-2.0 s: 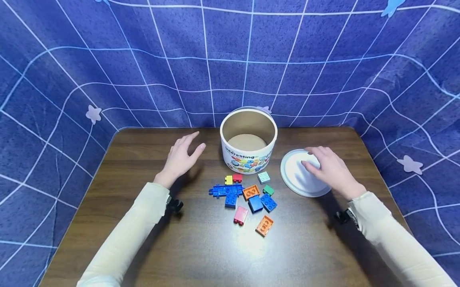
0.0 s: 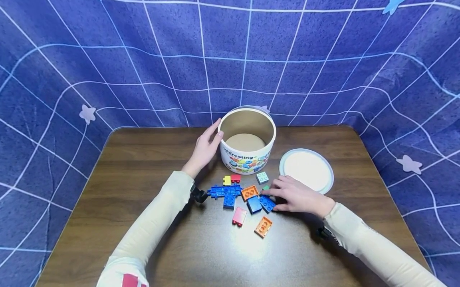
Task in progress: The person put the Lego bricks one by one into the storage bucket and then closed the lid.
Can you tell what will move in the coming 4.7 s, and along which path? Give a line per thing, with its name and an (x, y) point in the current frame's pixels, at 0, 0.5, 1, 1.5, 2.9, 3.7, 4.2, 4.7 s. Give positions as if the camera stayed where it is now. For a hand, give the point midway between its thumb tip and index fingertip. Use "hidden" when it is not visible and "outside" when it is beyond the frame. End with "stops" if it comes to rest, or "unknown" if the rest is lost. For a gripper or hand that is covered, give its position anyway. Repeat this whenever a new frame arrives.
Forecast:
blue rectangular Lego brick: (267, 204) (269, 201) (272, 193) (273, 176) (257, 135) (246, 130) (244, 130) (244, 149)
right hand: (262, 202) (264, 200) (269, 192) (271, 176) (255, 135) (243, 130) stops

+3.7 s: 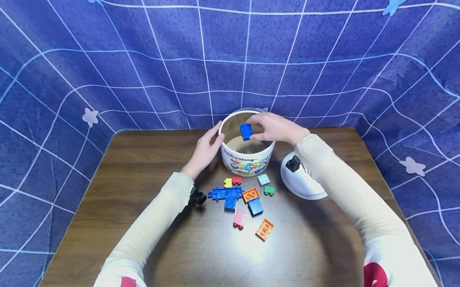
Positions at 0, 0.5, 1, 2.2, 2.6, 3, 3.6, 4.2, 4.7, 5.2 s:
blue rectangular Lego brick: (247, 132) (245, 132) (245, 152) stops
right hand: (244, 132) (242, 131) (245, 130) (263, 145) (267, 157) (269, 167) (270, 180) (270, 185) (266, 189) (265, 191)

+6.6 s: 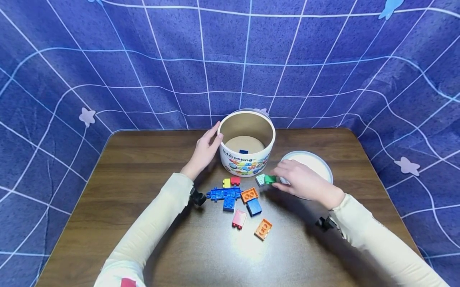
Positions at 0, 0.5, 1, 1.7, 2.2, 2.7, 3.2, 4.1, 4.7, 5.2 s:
small green Lego brick: (270, 179) (269, 167) (261, 148) (252, 133) (249, 129) (247, 128) (248, 127) (245, 129) (235, 147) (235, 147)
right hand: (267, 181) (264, 169) (258, 151) (249, 135) (246, 132) (244, 131) (245, 130) (243, 129) (247, 133) (253, 148)

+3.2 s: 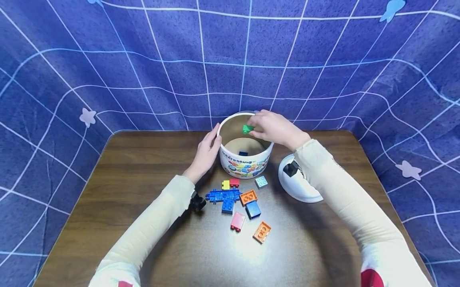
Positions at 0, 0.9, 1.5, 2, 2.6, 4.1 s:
small green Lego brick: (247, 128) (245, 131) (235, 148) stops
right hand: (245, 132) (243, 131) (247, 135) (252, 150) (256, 175) (258, 228)

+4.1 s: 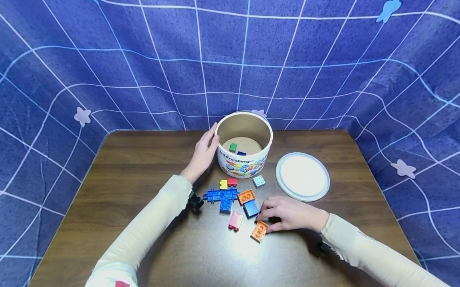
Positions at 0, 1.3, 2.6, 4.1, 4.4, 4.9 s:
orange rectangular Lego brick: (259, 231) (264, 212) (261, 139) (250, 124) (248, 125) (238, 141)
right hand: (256, 227) (261, 209) (261, 139) (249, 123) stops

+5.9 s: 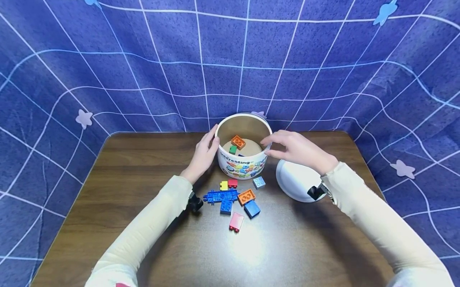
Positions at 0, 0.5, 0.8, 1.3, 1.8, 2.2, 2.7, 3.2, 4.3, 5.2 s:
blue square Lego brick: (252, 209) (252, 209) (252, 209) (252, 209) (252, 209) (255, 210) (261, 208) (265, 199) (262, 155) (257, 131)
right hand: (259, 150) (258, 168) (255, 184) (250, 205) (248, 210) (250, 210) (255, 208) (260, 199) (257, 155) (252, 130)

